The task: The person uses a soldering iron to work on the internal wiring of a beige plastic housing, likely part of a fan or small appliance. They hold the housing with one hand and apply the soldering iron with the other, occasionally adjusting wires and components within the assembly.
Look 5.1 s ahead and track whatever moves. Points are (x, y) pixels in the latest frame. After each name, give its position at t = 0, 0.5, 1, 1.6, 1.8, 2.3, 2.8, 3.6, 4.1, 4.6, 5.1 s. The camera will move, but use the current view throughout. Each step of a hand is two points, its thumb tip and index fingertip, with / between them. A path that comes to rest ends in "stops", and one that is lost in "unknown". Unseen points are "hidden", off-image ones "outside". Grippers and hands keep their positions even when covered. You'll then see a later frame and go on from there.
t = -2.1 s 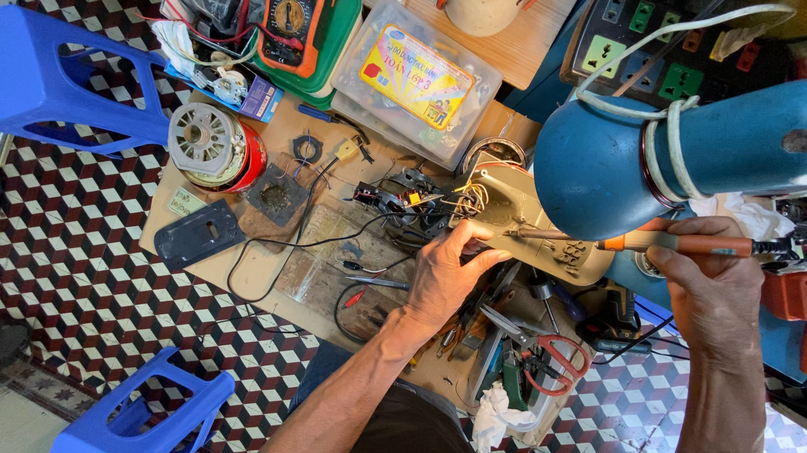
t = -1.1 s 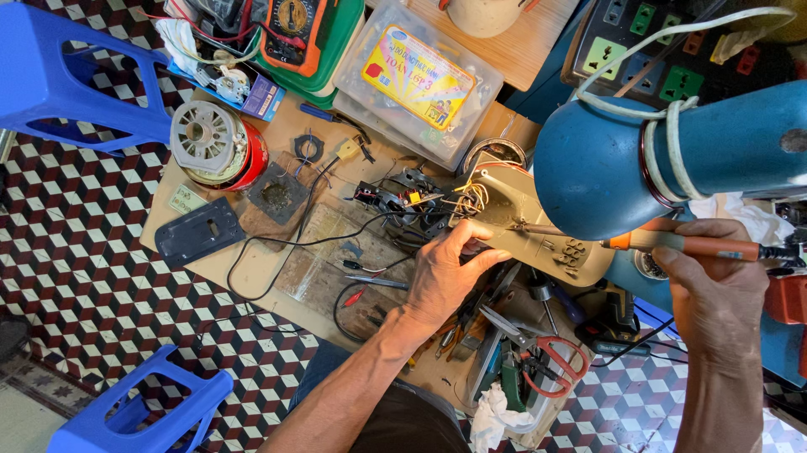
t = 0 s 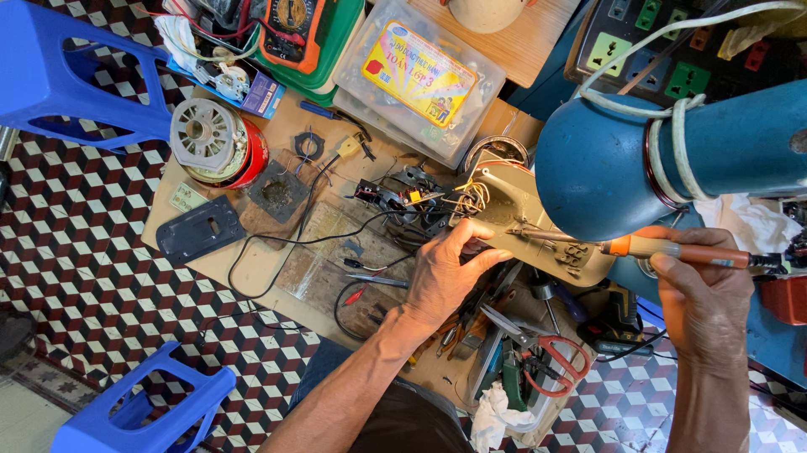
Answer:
orange-handled soldering iron: (644, 247) (640, 248) (637, 249) (651, 239) (649, 238) (650, 233) (657, 228) (658, 229) (660, 229) (655, 233) (649, 239)
left hand: (507, 257)/(488, 238) (507, 256)/(488, 237) (507, 256)/(488, 237) (507, 256)/(488, 236) (508, 256)/(489, 236) (508, 257)/(494, 227) stops
right hand: (659, 260)/(681, 241) (654, 262)/(679, 247) (651, 263)/(673, 252) (677, 240)/(676, 242) (672, 235)/(666, 241) (663, 219)/(658, 219) (666, 214)/(658, 230) (667, 217)/(654, 227) (677, 211)/(664, 235) (676, 216)/(663, 235) (671, 224)/(661, 238)

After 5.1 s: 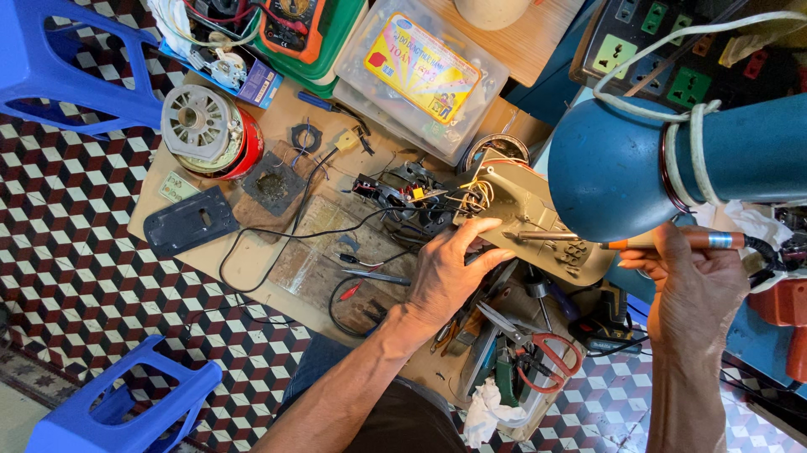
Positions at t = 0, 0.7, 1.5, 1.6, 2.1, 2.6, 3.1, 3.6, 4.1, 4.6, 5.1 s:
orange-handled soldering iron: (643, 240) (653, 235) (645, 244) (642, 246) (638, 253) (646, 247) (647, 251) (656, 260) (633, 253) (634, 288) (626, 289)
right hand: (665, 226)/(654, 239) (677, 219)/(666, 229) (672, 231)/(662, 240) (669, 234)/(659, 241) (666, 241)/(653, 244) (675, 236)/(667, 248) (678, 241)/(675, 250) (686, 257)/(690, 266) (662, 261)/(655, 262) (667, 299)/(656, 301) (642, 300)/(657, 291)

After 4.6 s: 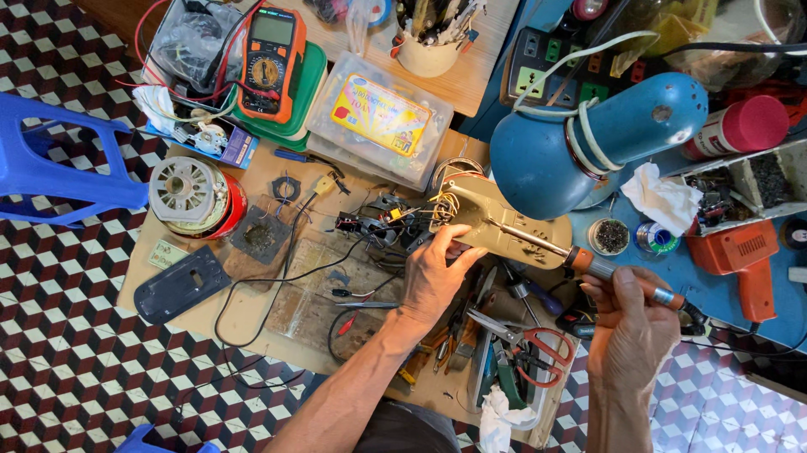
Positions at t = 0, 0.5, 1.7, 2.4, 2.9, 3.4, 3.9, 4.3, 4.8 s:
orange-handled soldering iron: (599, 268) (593, 271) (579, 271) (581, 267) (599, 271) (594, 280) (588, 272) (589, 273) (597, 287)
left hand: (481, 253)/(467, 231) (476, 263)/(458, 233) (462, 265)/(457, 255) (466, 264)/(461, 255) (466, 270)/(454, 250) (450, 250)/(461, 259) (448, 244)/(462, 255) (450, 243)/(463, 250) (458, 184)/(462, 166)
right hand: (627, 271)/(620, 276) (608, 277)/(619, 267) (596, 270)/(604, 269) (596, 272)/(613, 262) (616, 275)/(636, 267) (614, 286)/(630, 279) (611, 276)/(625, 271) (611, 278)/(626, 271) (617, 293)/(627, 285)

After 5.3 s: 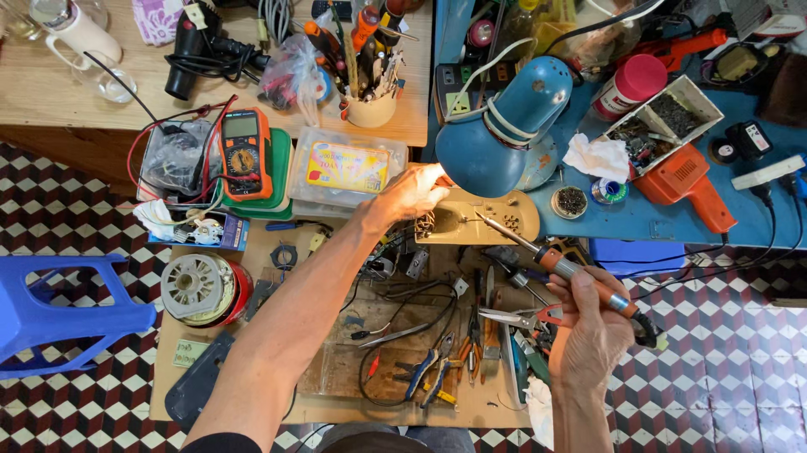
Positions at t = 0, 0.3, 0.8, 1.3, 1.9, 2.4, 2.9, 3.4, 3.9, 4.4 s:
orange-handled soldering iron: (565, 267) (546, 248) (550, 243) (559, 249) (580, 265) (584, 264) (566, 250) (548, 227) (540, 221) (549, 220)
left hand: (445, 191)/(453, 183) (448, 191)/(451, 191) (446, 197)/(458, 196) (453, 196)/(456, 192) (466, 204)/(455, 206) (473, 199)/(464, 197) (443, 204)/(437, 206) (444, 212)/(448, 205) (446, 207)/(444, 207) (446, 207)/(441, 208)
right hand: (581, 278)/(588, 269) (555, 259)/(564, 255) (565, 260)/(569, 257) (583, 267)/(586, 262) (597, 283)/(600, 280) (599, 285)/(600, 281) (577, 273)/(581, 268) (559, 245)/(564, 239) (547, 239)/(547, 241) (561, 242)/(564, 238)

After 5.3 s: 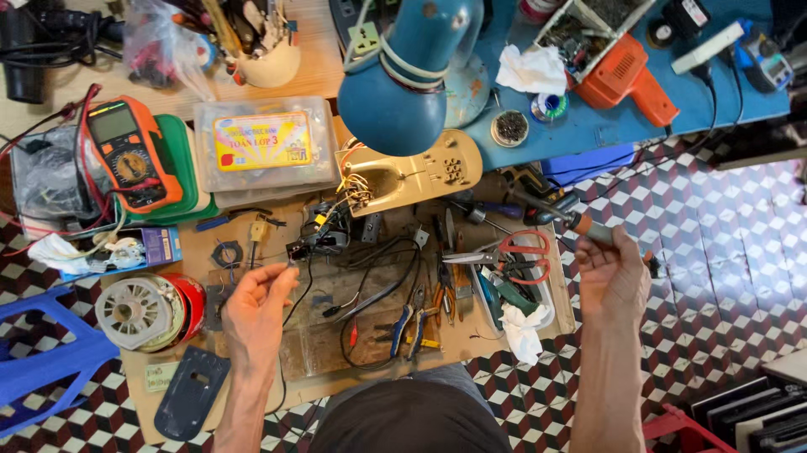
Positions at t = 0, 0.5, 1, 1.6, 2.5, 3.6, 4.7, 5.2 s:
orange-handled soldering iron: (598, 232) (495, 298) (498, 296) (506, 309) stops
red-handled scissors: (493, 258) (493, 258) (493, 258) (495, 255) (491, 330) (420, 299) (398, 342) (429, 323)
short thin piece of wire: (289, 266) (332, 298) (346, 306) (350, 307) (393, 249) (401, 257) (380, 262) (372, 261)
left hand: (290, 281)/(287, 275) (326, 303)/(323, 296) (337, 315)/(335, 308) (342, 319)/(342, 313) (386, 258)/(389, 251) (392, 265)/(395, 256) (368, 269)/(375, 264) (363, 269)/(368, 264)
right hand: (620, 232)/(612, 234) (504, 286)/(502, 289) (504, 278)/(500, 284) (520, 256)/(516, 231) (477, 325)/(495, 320) (417, 317)/(442, 300) (441, 330)/(414, 366) (422, 328)/(440, 345)

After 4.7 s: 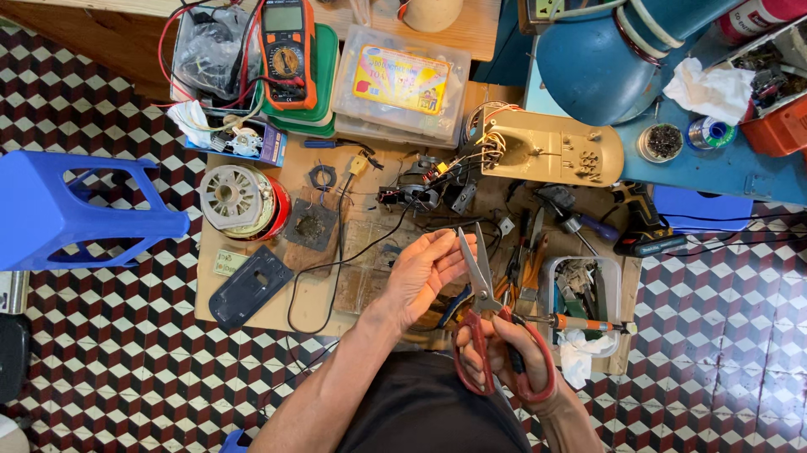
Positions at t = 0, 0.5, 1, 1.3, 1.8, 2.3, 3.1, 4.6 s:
orange-handled soldering iron: (574, 322) (574, 322) (574, 322) (574, 322) (555, 315) (604, 344) (709, 259) (677, 224)
red-handled scissors: (487, 305) (489, 307) (428, 300) (436, 270) stops
short thin piece of wire: (459, 233) (451, 230) (449, 227) (459, 228) (497, 150) hidden hidden hidden
left hand: (446, 236)/(451, 234) (441, 234)/(445, 231) (436, 232)/(441, 228) (448, 233)/(451, 228) (488, 156)/(489, 156) (511, 129)/(505, 129) (519, 155)/(528, 145) (511, 135)/(519, 126)
right hand: (502, 317)/(462, 341) (467, 312)/(475, 336) (418, 303)/(438, 287) (548, 321)/(539, 322) (563, 301)/(556, 318) (619, 345)/(609, 352) (719, 282)/(705, 275) (678, 248)/(665, 246)

